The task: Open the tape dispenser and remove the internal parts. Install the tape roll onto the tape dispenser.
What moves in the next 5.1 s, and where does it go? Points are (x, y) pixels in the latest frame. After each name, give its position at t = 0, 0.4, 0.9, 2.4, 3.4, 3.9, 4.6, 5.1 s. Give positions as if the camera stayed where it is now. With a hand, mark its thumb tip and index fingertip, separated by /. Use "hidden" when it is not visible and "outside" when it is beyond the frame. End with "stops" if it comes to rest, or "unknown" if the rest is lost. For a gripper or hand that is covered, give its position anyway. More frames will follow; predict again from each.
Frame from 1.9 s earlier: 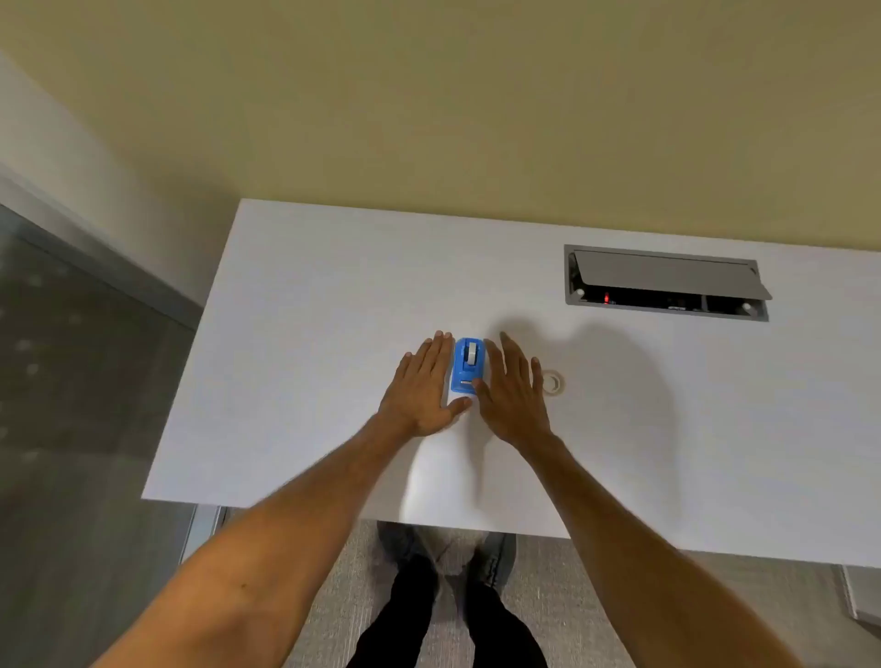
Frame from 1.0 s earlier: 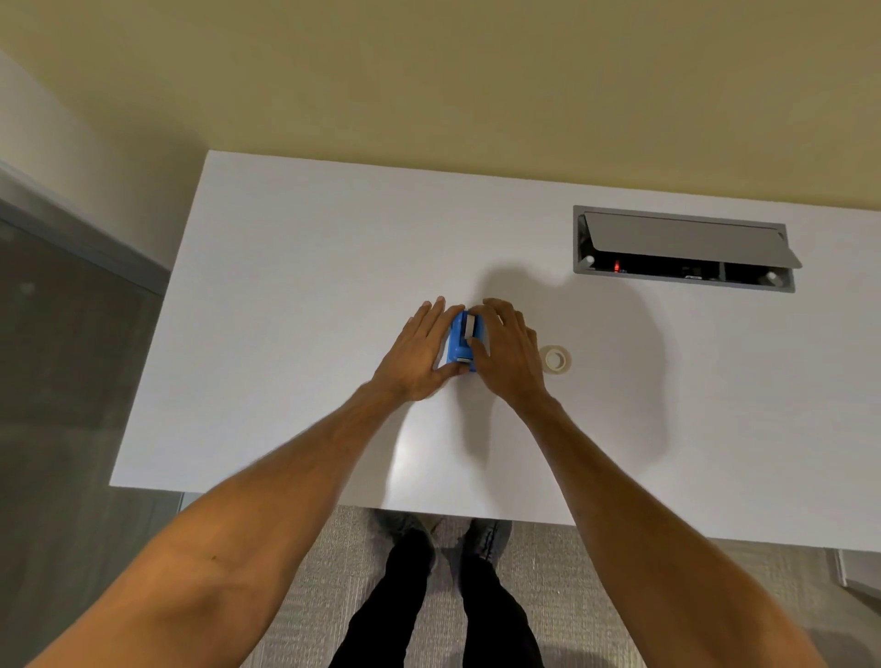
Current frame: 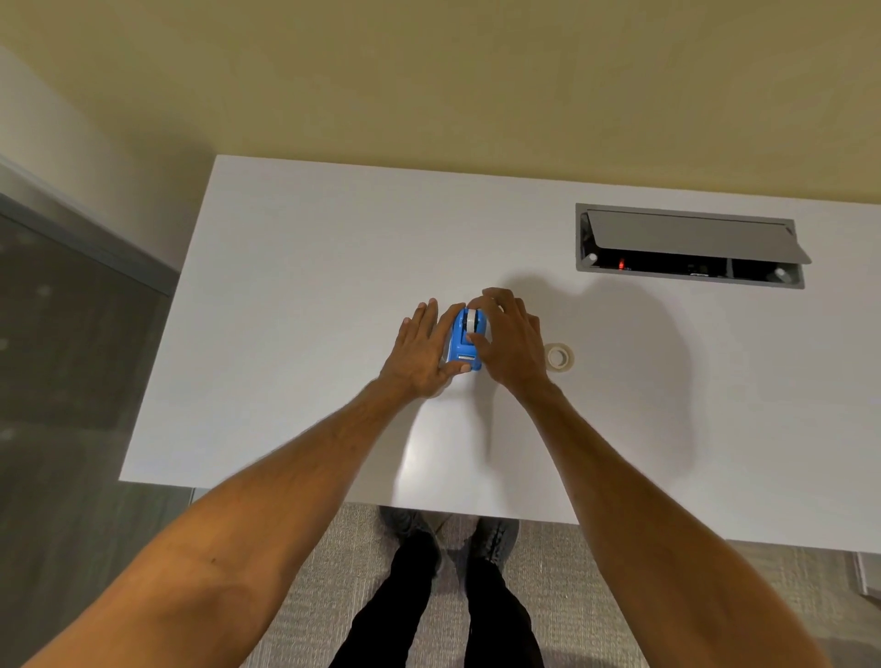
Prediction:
empty white tape core: (471, 321) (477, 318) (479, 329) (446, 353) (404, 327) (398, 324) stops
small black spindle hub: (465, 321) (470, 318) (473, 328) (459, 356) (460, 347) (459, 337) (557, 364) (600, 375)
left hand: (477, 355)/(454, 306) (483, 356)/(454, 307) (458, 339)/(462, 321) (441, 353)/(444, 342) (397, 340)/(401, 319) (394, 339)/(394, 313) (526, 351)/(530, 317) (566, 382)/(572, 330)
right hand: (467, 329)/(479, 306) (467, 316)/(484, 310) (478, 343)/(485, 316) (461, 366)/(463, 350) (464, 357)/(468, 344) (462, 343)/(470, 331) (556, 368)/(563, 359) (599, 381)/(606, 373)

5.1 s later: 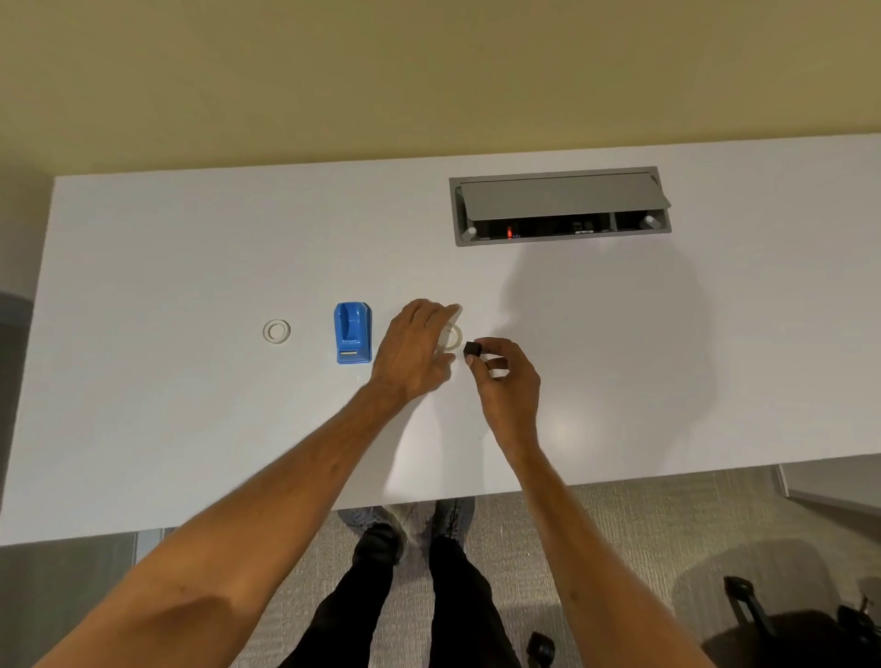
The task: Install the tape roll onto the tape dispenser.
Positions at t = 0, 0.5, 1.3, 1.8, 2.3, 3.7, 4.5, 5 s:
small black spindle hub: (472, 348) (476, 346) (409, 335) (381, 339) (376, 338) (352, 337) (350, 320) (349, 310)
roll of clear tape: (449, 336) (447, 335) (386, 336) (373, 338) (372, 340) (360, 335) (344, 312) (352, 309)
left hand: (451, 360)/(450, 307) (448, 356)/(448, 317) (382, 351)/(371, 316) (369, 359)/(363, 321) (366, 361)/(363, 325) (352, 360)/(348, 324) (338, 325)/(331, 298) (346, 340)/(322, 291)
right hand: (475, 355)/(480, 345) (478, 353)/(482, 343) (414, 344)/(416, 326) (385, 350)/(391, 331) (384, 350)/(383, 330) (368, 343)/(364, 328) (342, 337)/(344, 295) (346, 323)/(349, 291)

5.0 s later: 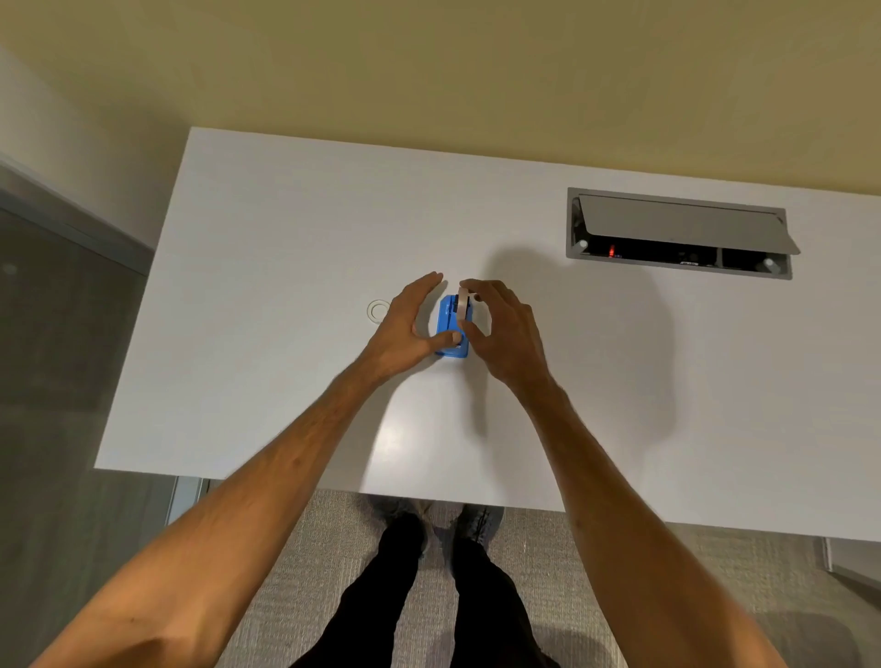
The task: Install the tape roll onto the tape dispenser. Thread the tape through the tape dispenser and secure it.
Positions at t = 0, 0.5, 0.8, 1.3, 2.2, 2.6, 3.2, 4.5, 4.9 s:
left hand: (459, 334)/(439, 280) (462, 357)/(446, 294) (462, 354)/(449, 298) (462, 353)/(444, 296) (458, 355)/(444, 297) (459, 355)/(444, 296) (461, 330)/(453, 291) (457, 321)/(453, 296) (457, 317)/(451, 292)
right hand: (462, 316)/(469, 286) (457, 319)/(465, 293) (453, 319)/(465, 293) (455, 315)/(465, 291) (454, 323)/(464, 287) (456, 316)/(466, 293) (461, 311)/(466, 297) (459, 321)/(467, 293) (462, 314)/(468, 304)

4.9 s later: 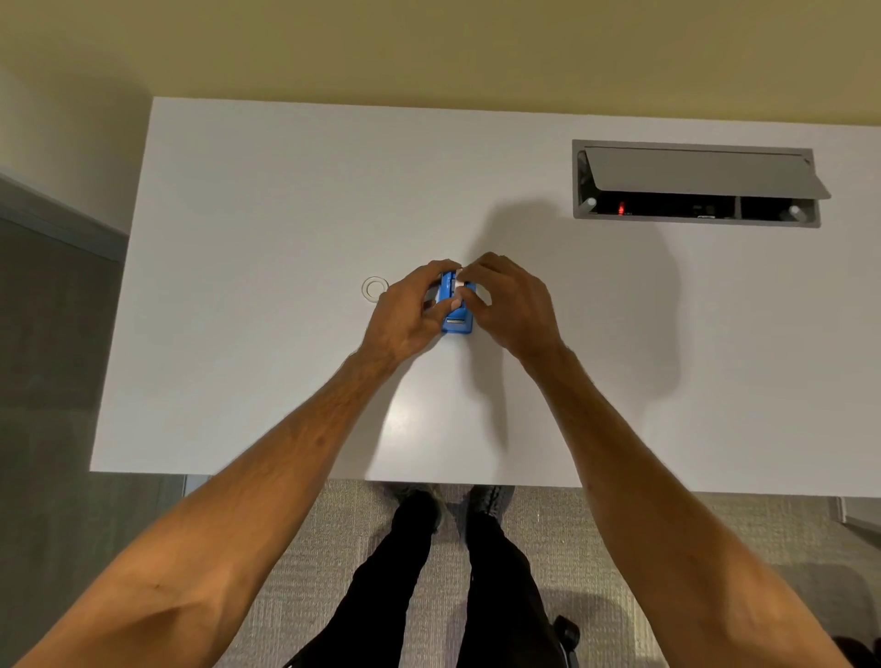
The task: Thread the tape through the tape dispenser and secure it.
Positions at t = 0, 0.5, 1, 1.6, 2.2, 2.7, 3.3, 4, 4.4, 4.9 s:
roll of clear tape: (458, 285) (458, 285) (459, 285) (458, 286) (459, 282) (458, 284) (459, 281) (462, 282) (458, 279) (462, 265)
left hand: (459, 291)/(451, 264) (458, 294)/(452, 262) (459, 289)/(452, 264) (459, 293)/(452, 263) (458, 291)/(453, 263) (460, 292)/(450, 262) (452, 299)/(449, 262) (449, 304)/(447, 262) (450, 305)/(447, 261) (446, 270)/(451, 236)
right hand: (464, 287)/(470, 275) (461, 286)/(469, 270) (459, 283)/(468, 278) (460, 283)/(463, 273) (469, 278)/(472, 278) (465, 295)/(463, 263) (461, 292)/(464, 263) (459, 294)/(466, 264) (459, 294)/(463, 261) (468, 276)/(471, 238)

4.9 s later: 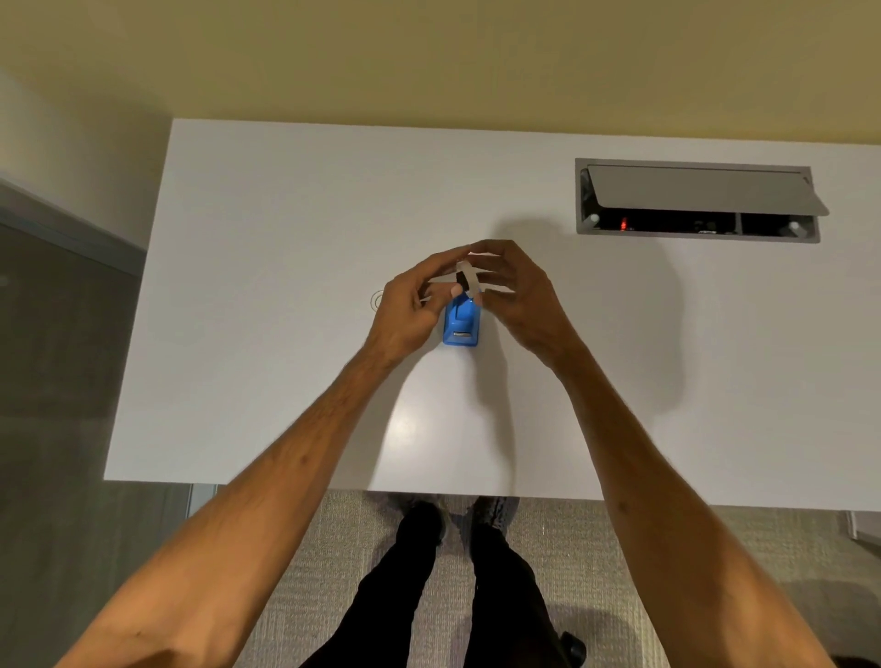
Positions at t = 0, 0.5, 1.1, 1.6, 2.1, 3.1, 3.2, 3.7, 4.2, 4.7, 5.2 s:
small black spindle hub: (463, 281) (458, 287) (469, 287) (471, 295) stops
roll of clear tape: (469, 280) (458, 283) (462, 284) (464, 294) stops
left hand: (454, 284)/(459, 251) (453, 293)/(439, 283) (457, 313)/(446, 274) (466, 309)/(457, 274) (466, 304)/(458, 278) (465, 310)/(460, 278) (462, 310)/(462, 280) (459, 313)/(462, 280) (469, 329)/(453, 275) (460, 340)/(449, 275) (457, 340)/(448, 276)
right hand: (475, 290)/(478, 253) (482, 284)/(483, 288) (460, 295)/(473, 270) (466, 306)/(474, 280) (466, 305)/(476, 281) (469, 308)/(479, 289) (469, 308)/(478, 292) (467, 302)/(474, 296) (474, 297)/(477, 295) (473, 318)/(479, 322) (468, 340)/(476, 338)

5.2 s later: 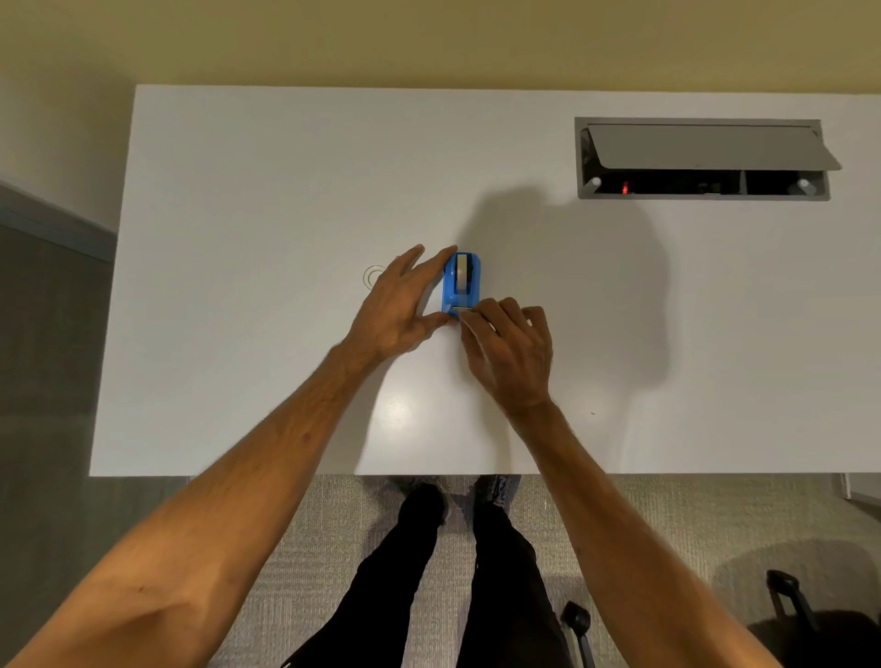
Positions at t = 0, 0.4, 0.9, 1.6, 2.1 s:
left hand: (457, 316)/(445, 248) (456, 315)/(445, 246) (456, 315)/(443, 247) (457, 325)/(443, 249) (446, 335)/(427, 260)
right hand: (469, 314)/(477, 312) (476, 316)/(477, 317) (474, 325)/(476, 314) (472, 350)/(478, 318) (481, 346)/(479, 323)

